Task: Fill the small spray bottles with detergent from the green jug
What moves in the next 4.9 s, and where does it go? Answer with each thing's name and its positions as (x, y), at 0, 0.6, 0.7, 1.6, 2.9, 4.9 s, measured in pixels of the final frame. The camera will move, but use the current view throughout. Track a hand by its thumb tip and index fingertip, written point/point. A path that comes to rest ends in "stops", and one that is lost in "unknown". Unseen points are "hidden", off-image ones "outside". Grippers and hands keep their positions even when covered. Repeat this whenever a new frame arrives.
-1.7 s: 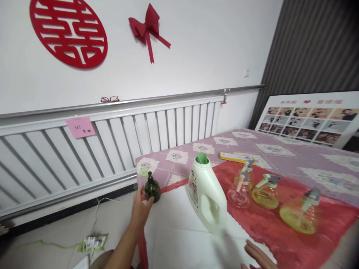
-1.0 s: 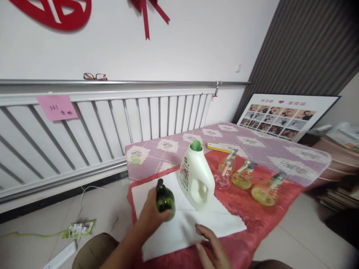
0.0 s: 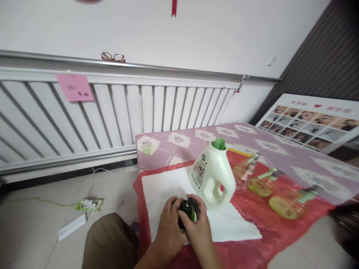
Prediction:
dark green round bottle: (188, 217) (186, 217) (185, 216) (186, 215) (182, 219) (182, 204)
black pump head with tube: (188, 205) (192, 203) (199, 200) (164, 181) stops
pale green detergent jug: (213, 176) (213, 176) (213, 176) (213, 176) (244, 198) hidden
left hand: (186, 224)/(182, 199) (188, 225)/(182, 199) (188, 227)/(182, 199) (187, 230)/(180, 200) (181, 229)/(172, 200) (182, 218)/(173, 191)
right hand: (183, 208)/(189, 195) (183, 205)/(186, 198) (188, 201)/(191, 193) (173, 181)/(169, 175) (260, 193)/(254, 188) unknown

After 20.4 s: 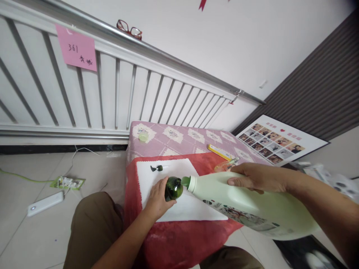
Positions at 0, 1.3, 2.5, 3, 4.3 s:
black pump head with tube: (157, 168) hidden (163, 169) (158, 164) (228, 189)
pale green detergent jug: (247, 203) (229, 188) (203, 160) stops
left hand: (172, 200)/(167, 177) (171, 200)/(165, 177) (161, 170)/(162, 162) (159, 166)/(157, 160) (173, 192)/(162, 171)
right hand: (225, 182)/(236, 186) (232, 173)/(229, 178) (212, 190)/(212, 186) (205, 191)/(204, 189) (221, 192)/(219, 185)

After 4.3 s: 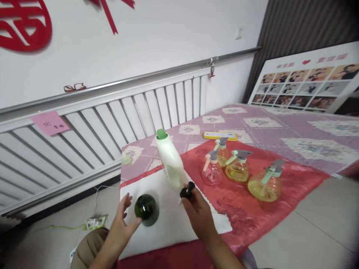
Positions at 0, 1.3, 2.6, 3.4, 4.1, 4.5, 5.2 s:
dark green round bottle: (146, 209) (172, 211) (176, 212) (179, 212) (177, 212) stops
black pump head with tube: (187, 191) (195, 196) (179, 198) (181, 199) (177, 197) (175, 196) (176, 200)
left hand: (137, 214)/(126, 193) (172, 223)/(166, 194) (179, 226)/(172, 193) (180, 226)/(173, 192) (179, 224)/(173, 194) (178, 223)/(170, 194) (178, 226)/(165, 194)
right hand: (183, 197)/(183, 188) (188, 201)/(188, 188) (180, 204)/(174, 191) (180, 205)/(178, 196) (174, 212)/(174, 193) (175, 207)/(172, 197) (177, 200)/(173, 198)

